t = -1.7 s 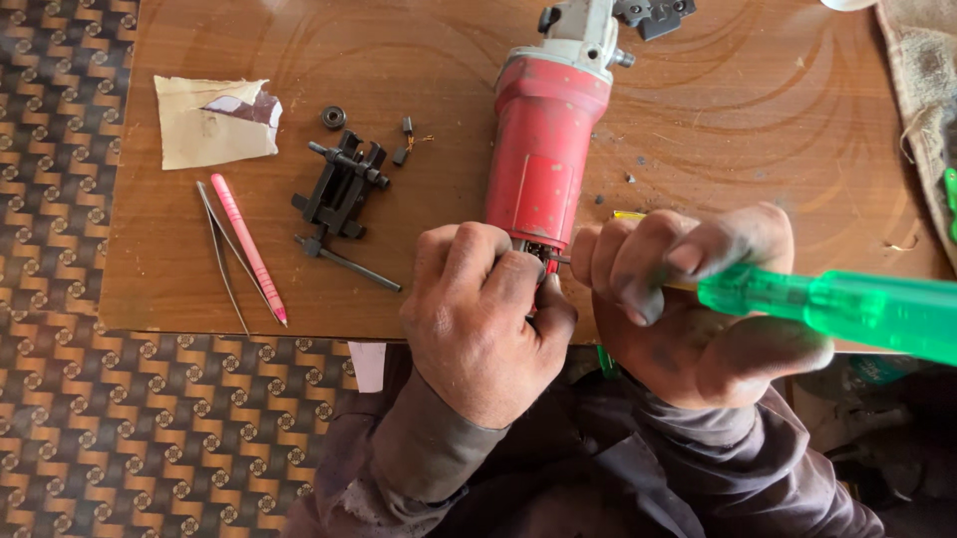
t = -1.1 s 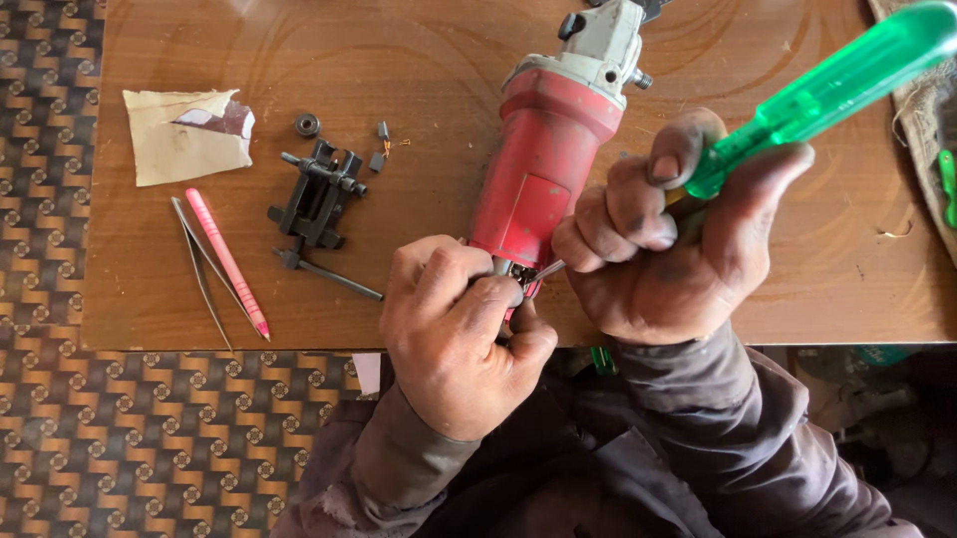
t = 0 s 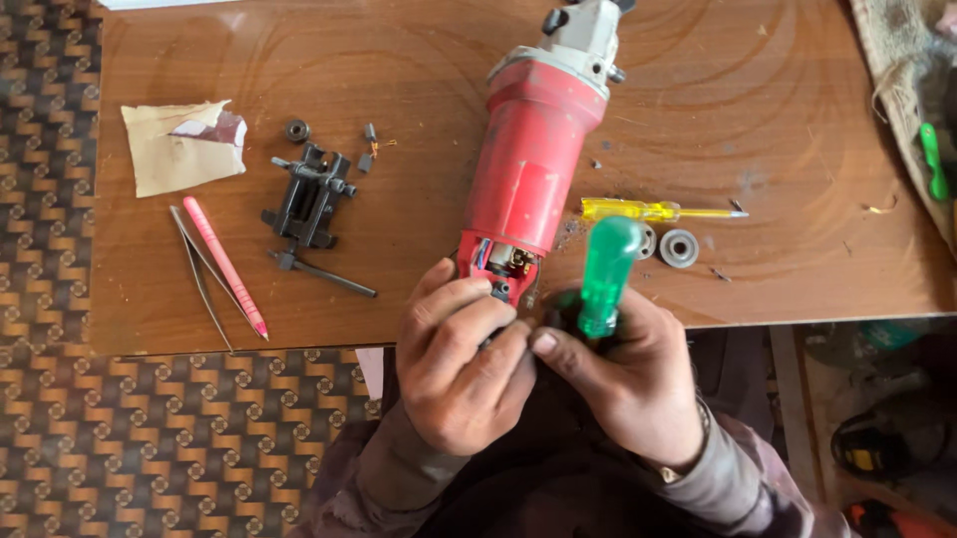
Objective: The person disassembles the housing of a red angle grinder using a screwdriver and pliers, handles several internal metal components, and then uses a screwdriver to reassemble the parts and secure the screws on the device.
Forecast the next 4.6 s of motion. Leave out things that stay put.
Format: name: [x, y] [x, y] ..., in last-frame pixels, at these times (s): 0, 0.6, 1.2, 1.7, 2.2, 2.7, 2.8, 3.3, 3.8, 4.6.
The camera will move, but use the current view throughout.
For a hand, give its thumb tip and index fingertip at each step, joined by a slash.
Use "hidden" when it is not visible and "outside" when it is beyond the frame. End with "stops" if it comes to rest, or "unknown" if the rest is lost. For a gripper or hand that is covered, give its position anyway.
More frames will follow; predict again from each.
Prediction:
red angle grinder: [535, 146] [538, 151] [523, 153] [486, 162] [461, 173] [462, 174] [464, 171] [461, 172] [470, 172] [475, 179]
green-handled screwdriver: [597, 311] [563, 320] [564, 237] [560, 230] [567, 236] [568, 227] [569, 231] [566, 228] [571, 228] [617, 280]
small white wire connector cap: hidden hidden hidden hidden hidden hidden hidden [485, 328] [471, 343] [551, 299]
left hand: [524, 337]/[524, 321] [476, 301]/[456, 273] [466, 272]/[448, 286] [480, 285]/[453, 300] [496, 295]/[473, 305] [499, 313]/[473, 332] [518, 304]/[468, 308] [507, 339]/[476, 323] [510, 326]/[473, 315] [544, 316]/[541, 286]
right hand: [539, 340]/[547, 310] [532, 320]/[532, 301] [526, 261]/[527, 203] [521, 249]/[521, 212] [523, 260]/[529, 239] [518, 248]/[525, 217] [517, 247]/[524, 215] [519, 250]/[523, 218] [523, 248]/[532, 221] [572, 307]/[565, 284]

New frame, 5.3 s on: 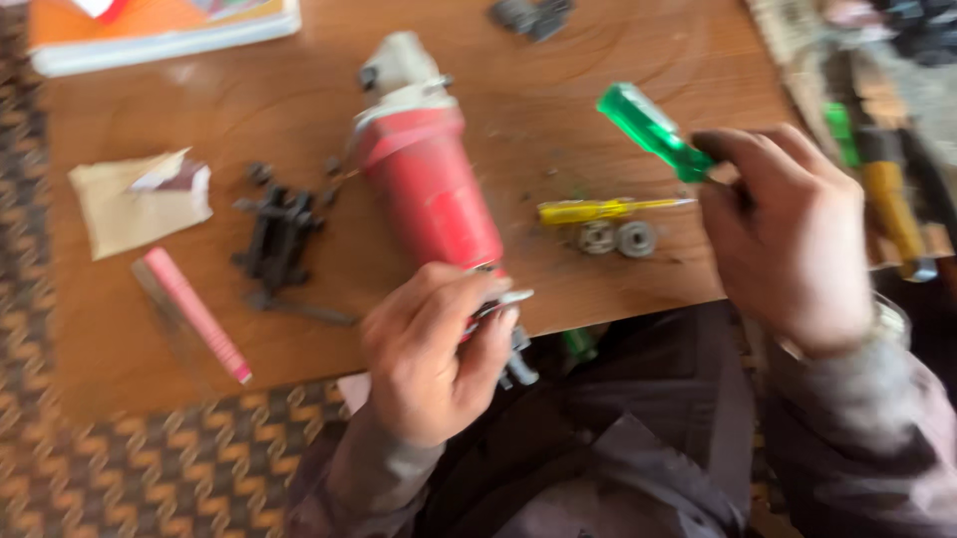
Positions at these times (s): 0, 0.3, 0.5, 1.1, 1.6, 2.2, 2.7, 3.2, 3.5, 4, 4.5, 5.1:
red angle grinder: [426, 179] [434, 177] [435, 174] [430, 181] [415, 178] [405, 176] [403, 177] [405, 177] [407, 178] [407, 183] [406, 181] [409, 173]
green-handled screwdriver: [691, 161] [668, 120] stops
pliers with yellow and black handles: [885, 149] [885, 149] [949, 122] [911, 336] [715, 345] [570, 301] [554, 308] [573, 301] [574, 300] [571, 299] [576, 278] [562, 296]
left hand: [502, 300]/[496, 279] [494, 296]/[496, 282] [492, 300]/[489, 277] [509, 298]/[491, 280] [507, 302]/[487, 288] [498, 307]/[479, 291] [496, 309]/[477, 297] [496, 312]/[477, 297] [497, 308]/[480, 295] [493, 308]/[488, 279] [486, 303]/[486, 291] [494, 303]/[485, 289]
right hand: [699, 183]/[697, 136] [775, 129]/[781, 102] [891, 177]/outside [902, 298]/[915, 294] [720, 357]/[732, 329] [632, 316]/[635, 280] [622, 309]/[627, 219] [650, 308]/[628, 222] [652, 306]/[629, 224] [627, 317]/[625, 226] [643, 300]/[639, 197] [662, 314]/[627, 203]

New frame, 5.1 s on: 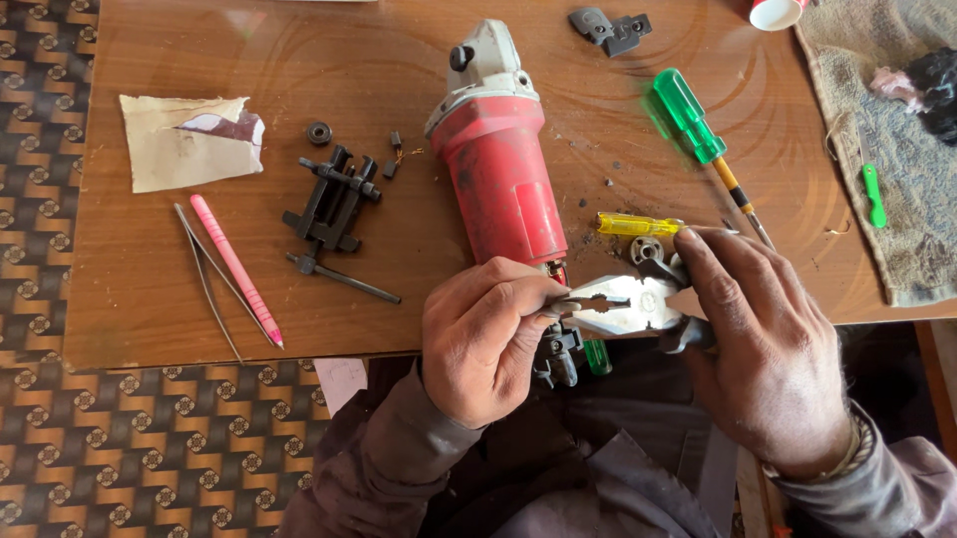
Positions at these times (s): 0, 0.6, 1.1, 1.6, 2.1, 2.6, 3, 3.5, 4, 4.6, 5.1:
pliers with yellow and black handles: [673, 306] [674, 320] [676, 317] [661, 311] [817, 276] [876, 185] [818, 217] [663, 304] [657, 306] [663, 305] [667, 292]
small white wire connector cap: [565, 305] [565, 309] [572, 314] [559, 298] [555, 294] [557, 272] [568, 278] [565, 292] [559, 294] [565, 295] [577, 291]
left hand: [558, 306]/[554, 291] [562, 307]/[555, 295] [567, 317]/[558, 311] [558, 307]/[549, 295] [541, 291]/[561, 279] [558, 282]/[548, 274] [560, 287]/[551, 274] [559, 295]/[545, 278] [550, 298]/[542, 276] [560, 300]/[549, 280] [568, 296]/[554, 282]
right hand: [691, 339]/[690, 230] [682, 356]/[691, 261] [681, 342]/[679, 256] [651, 344]/[662, 255] [773, 296]/[821, 243] [852, 220]/[839, 217] [840, 261]/[853, 235] [689, 350]/[670, 245] [686, 352]/[669, 258] [680, 345]/[663, 261] [665, 330]/[667, 249]

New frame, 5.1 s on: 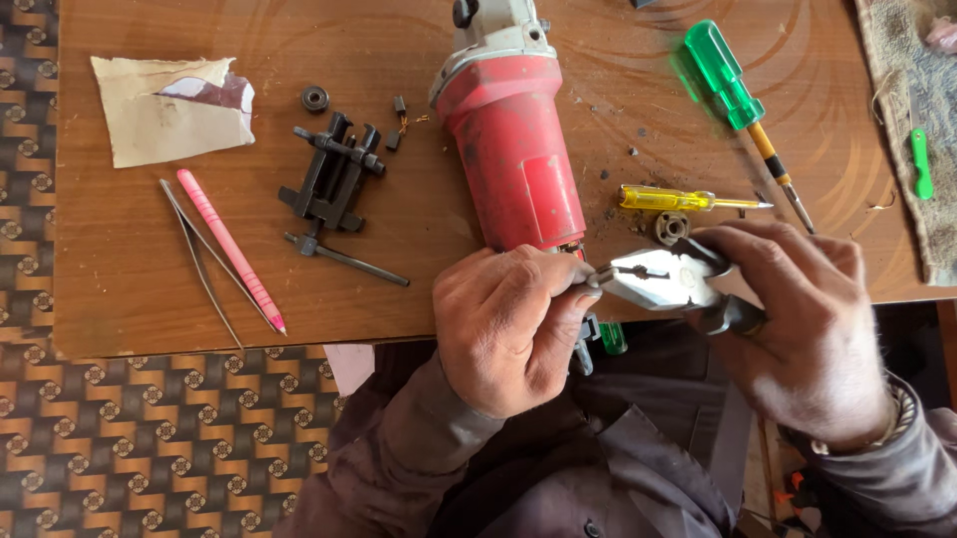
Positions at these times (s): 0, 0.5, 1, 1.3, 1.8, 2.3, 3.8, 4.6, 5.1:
red angle grinder: [508, 138] [510, 139] [505, 136] [507, 139] [499, 143] [508, 137] [506, 141] [533, 123] [521, 132]
pliers with yellow and black handles: [706, 284] [725, 274] outside [921, 173] [891, 188] [891, 188] [891, 188] [933, 171] [900, 232]
small white wire connector cap: [601, 276] [594, 277] [573, 269] [579, 265] [593, 273] [612, 270] [611, 296] [574, 253] [609, 276]
left hand: [593, 286]/[579, 271] [587, 287]/[579, 272] [558, 272]/[562, 264] [565, 273]/[568, 263] [585, 280]/[572, 265] [580, 287]/[574, 260] [597, 306]/[597, 272] [567, 260]/[580, 258] [586, 281]/[589, 258]
right hand: [694, 319]/[705, 232] [700, 308]/[714, 212] [934, 178]/[917, 194] [912, 184]/[921, 180] [600, 280]/[594, 255] [644, 257]/[619, 263] [745, 310]/[725, 329] [902, 215]/[907, 221] [907, 298]/[909, 296]

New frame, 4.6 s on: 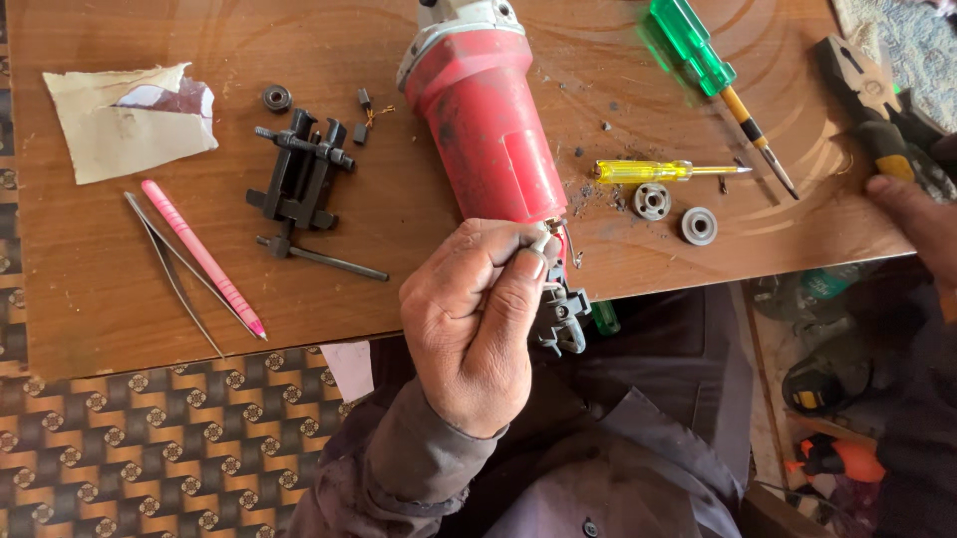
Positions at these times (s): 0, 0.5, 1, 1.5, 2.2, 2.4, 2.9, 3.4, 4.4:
red angle grinder: [481, 117] [470, 127] [468, 130] [457, 134] [462, 135] [463, 135] [464, 140] [462, 143] [489, 144]
pliers with yellow and black handles: [890, 138] [863, 198] [821, 290] [748, 272] [748, 278] [744, 280] [748, 277] [942, 214] [955, 182]
small white wire connector cap: [540, 244] [578, 262] [593, 274] [589, 279] [585, 286] [585, 287] [588, 288] [837, 112] [603, 123]
left hand: [531, 250]/[543, 247] [551, 269]/[549, 245] [556, 296]/[572, 249] [548, 309]/[561, 259] [547, 318]/[559, 262] [550, 316]/[559, 259] [552, 314]/[561, 262] [551, 284]/[549, 263] [515, 279]/[536, 264]
right hand: [866, 182]/[871, 188] [880, 263]/[882, 261] [792, 341]/[803, 334] [784, 331]/[788, 284] [757, 294]/[829, 235] [749, 299]/[792, 204] [768, 288]/[779, 206] [886, 276]/[928, 182] [923, 217]/outside

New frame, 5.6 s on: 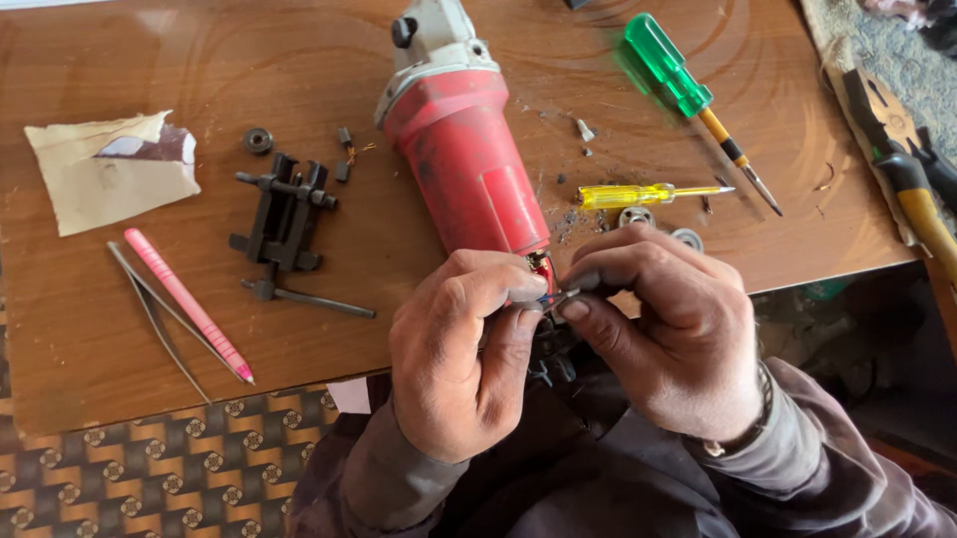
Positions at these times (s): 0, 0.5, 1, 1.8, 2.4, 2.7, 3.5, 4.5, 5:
red angle grinder: [459, 149] [460, 148] [461, 143] [460, 145] [461, 144] [431, 160] [482, 151] stops
left hand: [532, 295]/[524, 278] [551, 302]/[546, 276] [557, 299]/[549, 273] [536, 299]/[542, 270] [550, 293]/[548, 277] [531, 295]/[528, 276] [396, 360]/[368, 313] [423, 413]/[412, 411] [432, 413]/[416, 410]
right hand: [569, 312]/[582, 277] [575, 313]/[576, 293] [581, 306]/[575, 291] [568, 313]/[580, 293] [629, 276]/[599, 264] [797, 349]/[747, 332] [596, 523]/[583, 508] [584, 304]/[583, 294] [601, 306]/[600, 297]

